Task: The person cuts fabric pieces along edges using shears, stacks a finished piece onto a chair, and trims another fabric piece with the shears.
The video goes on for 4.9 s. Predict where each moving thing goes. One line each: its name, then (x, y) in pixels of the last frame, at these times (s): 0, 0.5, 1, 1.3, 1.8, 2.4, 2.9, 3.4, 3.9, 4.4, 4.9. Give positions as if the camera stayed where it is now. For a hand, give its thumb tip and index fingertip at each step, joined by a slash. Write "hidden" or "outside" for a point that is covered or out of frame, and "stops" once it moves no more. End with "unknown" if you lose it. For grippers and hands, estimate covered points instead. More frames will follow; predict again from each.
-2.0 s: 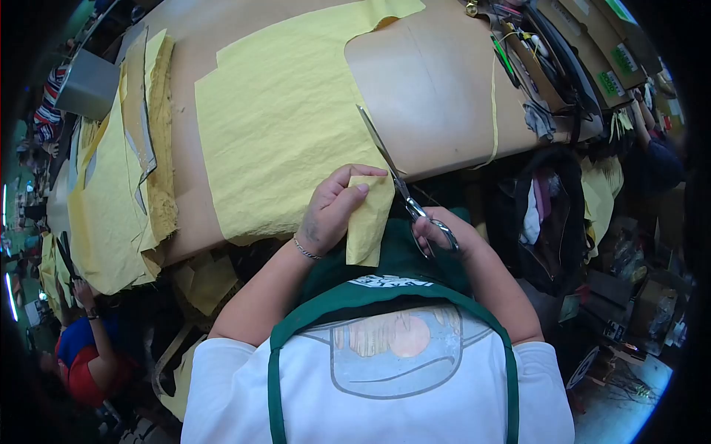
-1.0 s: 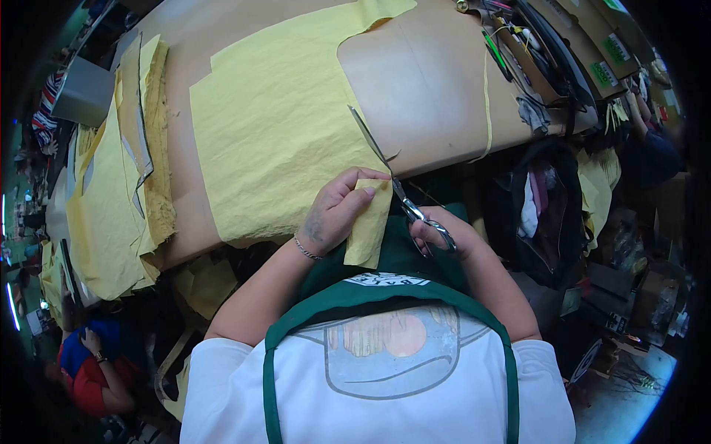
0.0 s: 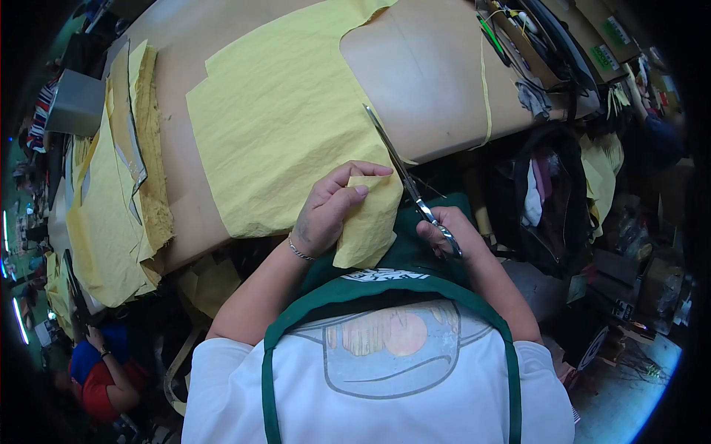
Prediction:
large metal shears: (413, 192) (412, 191) (400, 176) (397, 174) (400, 181) (400, 162) (398, 198) (397, 196) (386, 190) (393, 195) (373, 177)
yellow U-shaped fabric piece: (283, 130) (281, 131) (280, 134) (279, 135) (279, 138) (271, 112) (249, 150) (250, 153) (254, 156) (255, 156) (260, 161)
left hand: (364, 189)/(386, 175) (365, 196)/(384, 187) (371, 205)/(389, 196) (371, 208)/(388, 202) (367, 210)/(376, 211) (323, 151)/(310, 123) (331, 219)/(308, 172) (334, 200)/(338, 164) (342, 211)/(347, 177) (342, 210)/(347, 176) (346, 227)/(357, 193)
right hand: (414, 228)/(431, 237) (418, 219)/(426, 234) (407, 201)/(409, 219) (401, 199)/(409, 216) (395, 207)/(415, 228) (396, 190)/(419, 207) (400, 240)/(428, 237) (412, 229)/(427, 235) (397, 222)/(410, 229) (396, 229)/(417, 237) (391, 212)/(398, 224)

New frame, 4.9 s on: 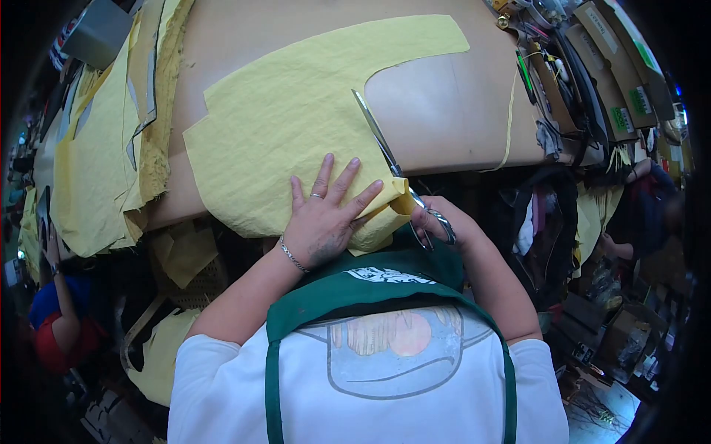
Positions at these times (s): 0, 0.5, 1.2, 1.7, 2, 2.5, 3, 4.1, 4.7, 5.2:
large metal shears: (399, 174) (401, 178) (403, 180) (404, 175) (406, 176) (389, 126) (394, 119) (397, 128) (418, 174) (406, 129)
yellow U-shaped fabric piece: (287, 131) (286, 132) (289, 133) (303, 144) (307, 146) (325, 150) (344, 149) (341, 139) (348, 142) (364, 155)
left hand: (359, 218)/(378, 186) (354, 219)/(379, 187) (356, 221)/(381, 187) (370, 239)/(398, 201) (370, 237)/(399, 199) (388, 232)/(410, 192) (405, 232)/(418, 189) (356, 204)/(384, 175) (371, 215)/(397, 175) (384, 221)/(411, 176)
right hand: (415, 212)/(408, 225) (414, 219)/(417, 231) (412, 222)/(418, 236) (421, 217)/(409, 226) (420, 219)/(416, 231) (410, 227)/(415, 234) (413, 228)/(412, 208) (412, 214)/(411, 218) (415, 227)/(418, 228) (420, 235)/(423, 234)

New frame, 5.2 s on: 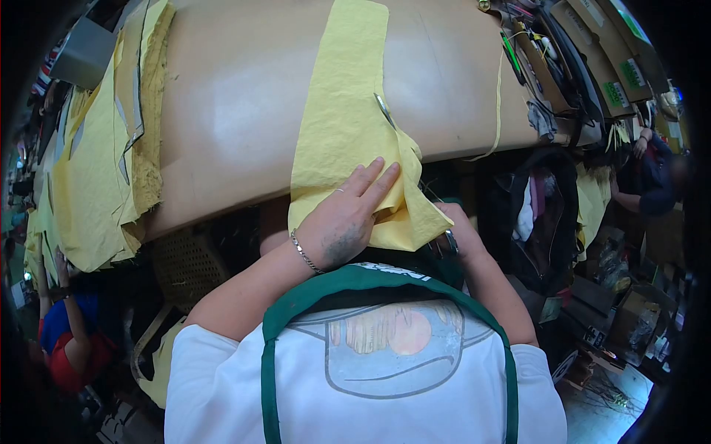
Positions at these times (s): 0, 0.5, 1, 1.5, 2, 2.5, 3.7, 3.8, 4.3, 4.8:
large metal shears: (390, 120) (402, 134) (406, 133) (411, 124) (422, 126) (428, 139) (429, 154) (429, 159) (430, 149) (430, 147)
yellow U-shaped fabric piece: (344, 150) (364, 160) (369, 164) (390, 168) (400, 173) (401, 174) (397, 173) (398, 185) (398, 171) (401, 166)
left hand: (370, 215)/(394, 167) (383, 233)/(408, 186) (390, 230)/(411, 184) (408, 234)/(425, 185) (416, 238)/(429, 189) (414, 241)/(429, 194) (390, 223)/(413, 197) (384, 192)/(406, 167) (389, 166)/(410, 134) (391, 165)/(404, 136)
right hand: (413, 227)/(416, 226) (414, 214)/(411, 215) (416, 213)/(415, 218) (419, 220)/(419, 218) (441, 196)/(415, 198) (421, 192)/(411, 184) (421, 191)/(417, 202) (430, 184)/(422, 207) (435, 172)/(435, 201) (433, 172)/(438, 199)

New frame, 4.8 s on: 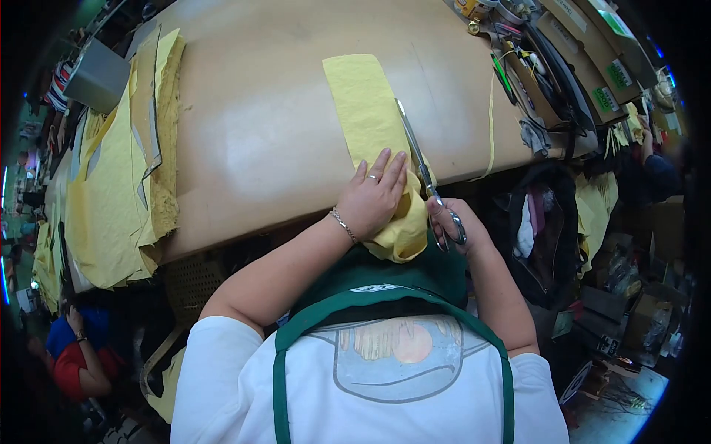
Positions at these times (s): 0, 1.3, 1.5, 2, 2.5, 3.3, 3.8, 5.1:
large metal shears: (425, 175) (426, 194) (425, 195) (427, 198) (424, 190) (422, 187) (415, 175) (450, 136)
yellow U-shaped fabric piece: (400, 194) (384, 172) (384, 174) (383, 174) (383, 178) (384, 180) (384, 187) (340, 199)
left hand: (390, 193)/(402, 166) (399, 226)/(411, 195) (399, 226)/(411, 196) (399, 225)/(410, 196) (398, 232)/(411, 201) (393, 232)/(405, 209) (391, 245)/(406, 221) (314, 227)/(322, 219)
right hand: (429, 198)/(436, 223) (430, 226)/(434, 243) (429, 228)/(437, 244) (424, 231)/(437, 249) (428, 221)/(434, 236) (430, 212)/(435, 236) (411, 198)/(428, 223) (429, 176)/(450, 184)

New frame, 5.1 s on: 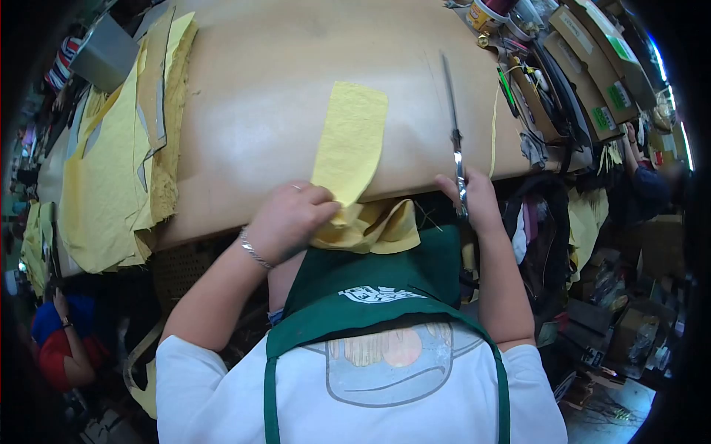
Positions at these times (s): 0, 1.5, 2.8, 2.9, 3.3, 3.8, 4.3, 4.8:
large metal shears: (457, 142) (447, 234) (426, 224) (426, 224) (427, 231) (419, 206) (417, 200) (467, 110)
yellow U-shaped fabric piece: (350, 194) (306, 185) (303, 188) (303, 188) (302, 188) (299, 188) (300, 187) (310, 193)
left hand: (323, 220)/(331, 212) (355, 191)/(378, 170) (352, 198)/(377, 181) (352, 198)/(377, 181) (351, 198)/(378, 182) (353, 202)/(377, 185) (351, 203)/(377, 186) (296, 137)/(308, 130)
right hand: (435, 179)/(453, 188) (452, 270)/(451, 279) (431, 262)/(440, 267) (432, 262)/(440, 267) (426, 265)/(438, 275) (422, 240)/(431, 253) (417, 234)/(429, 247) (447, 143)/(471, 150)

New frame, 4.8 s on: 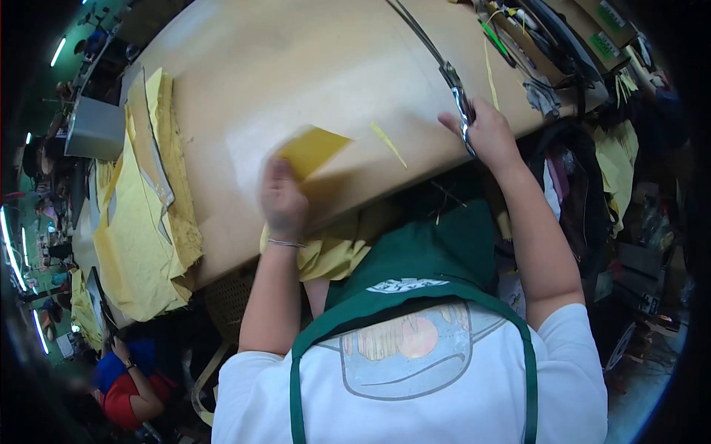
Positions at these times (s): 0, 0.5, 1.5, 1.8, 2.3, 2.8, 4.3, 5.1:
large metal shears: (451, 78) (437, 57) (436, 59) (435, 59) (440, 59) hidden (449, 51) (453, 151)
yellow U-shaped fabric piece: (311, 211) (252, 155) (257, 124) (268, 124) (158, 111) hidden hidden hidden
second yellow fabric piece: hidden hidden (203, 407) (203, 407) (203, 407) (203, 407) (201, 396) (220, 199)
right hand: (440, 119)/(469, 119) (434, 90)/(464, 71) stops

